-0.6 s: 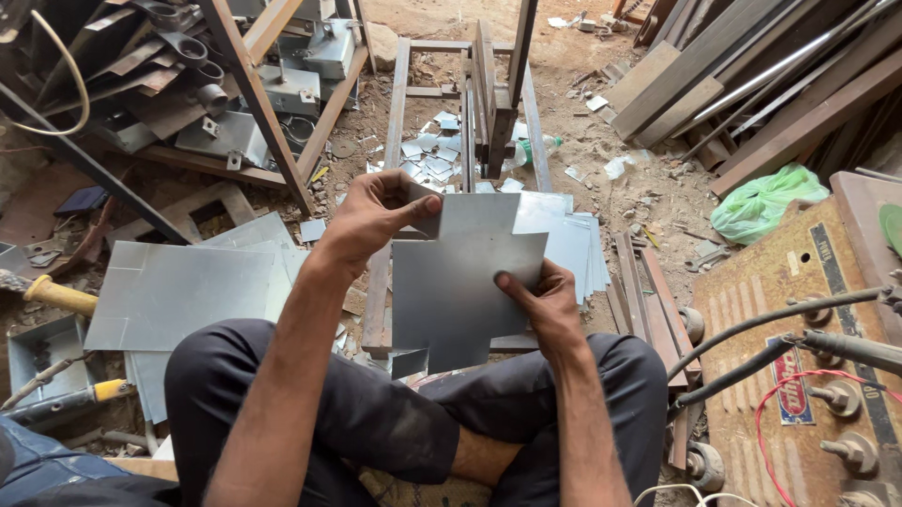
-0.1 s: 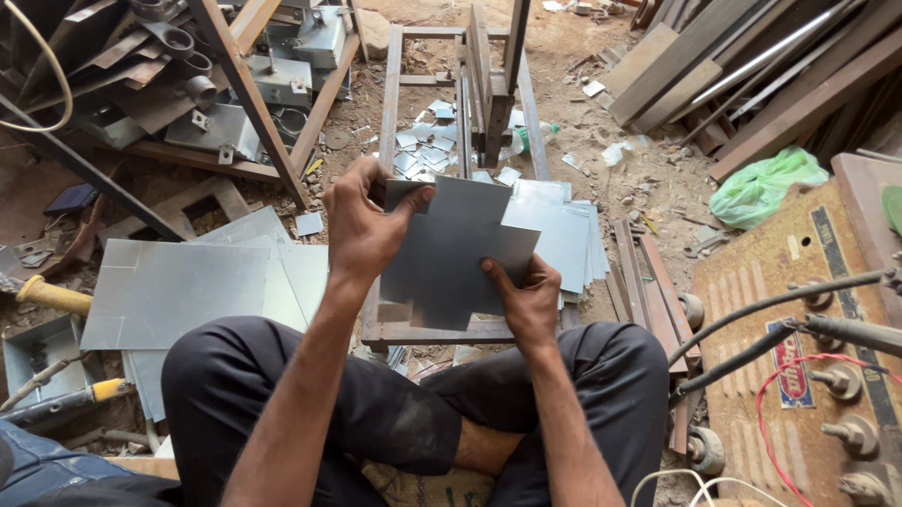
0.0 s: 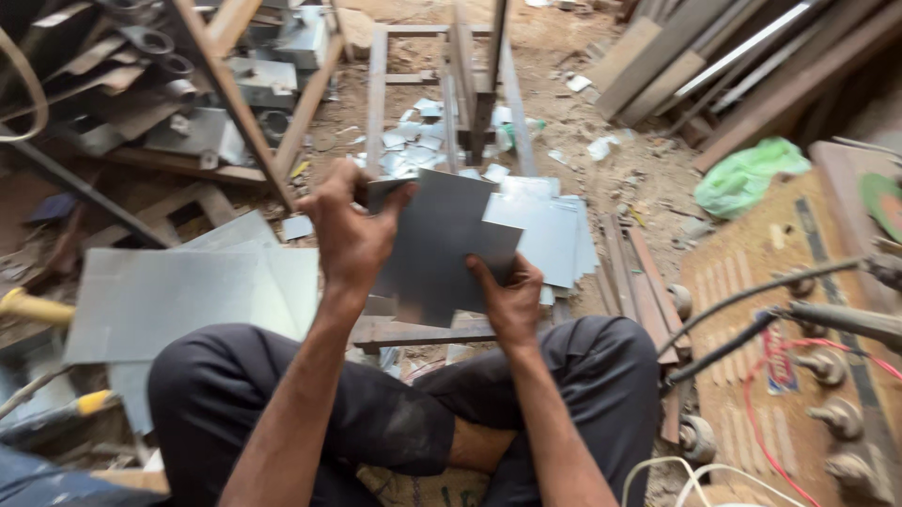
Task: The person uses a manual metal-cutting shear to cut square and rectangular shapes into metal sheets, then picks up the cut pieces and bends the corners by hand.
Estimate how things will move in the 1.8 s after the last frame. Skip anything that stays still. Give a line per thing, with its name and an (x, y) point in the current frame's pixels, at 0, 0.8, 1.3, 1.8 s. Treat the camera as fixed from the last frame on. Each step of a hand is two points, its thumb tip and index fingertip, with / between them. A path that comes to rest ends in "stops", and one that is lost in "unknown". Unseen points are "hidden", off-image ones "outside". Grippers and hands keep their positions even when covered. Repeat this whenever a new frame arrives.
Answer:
notched gray metal sheet: (440, 246) (467, 236) (460, 282) (455, 290)
left hand: (416, 185)/(377, 194) (403, 185)/(403, 179) (376, 219)/(386, 223) (397, 222)/(390, 225)
right hand: (468, 260)/(475, 253) (534, 237)/(509, 256) (536, 249)/(513, 272) (523, 235)/(497, 249)

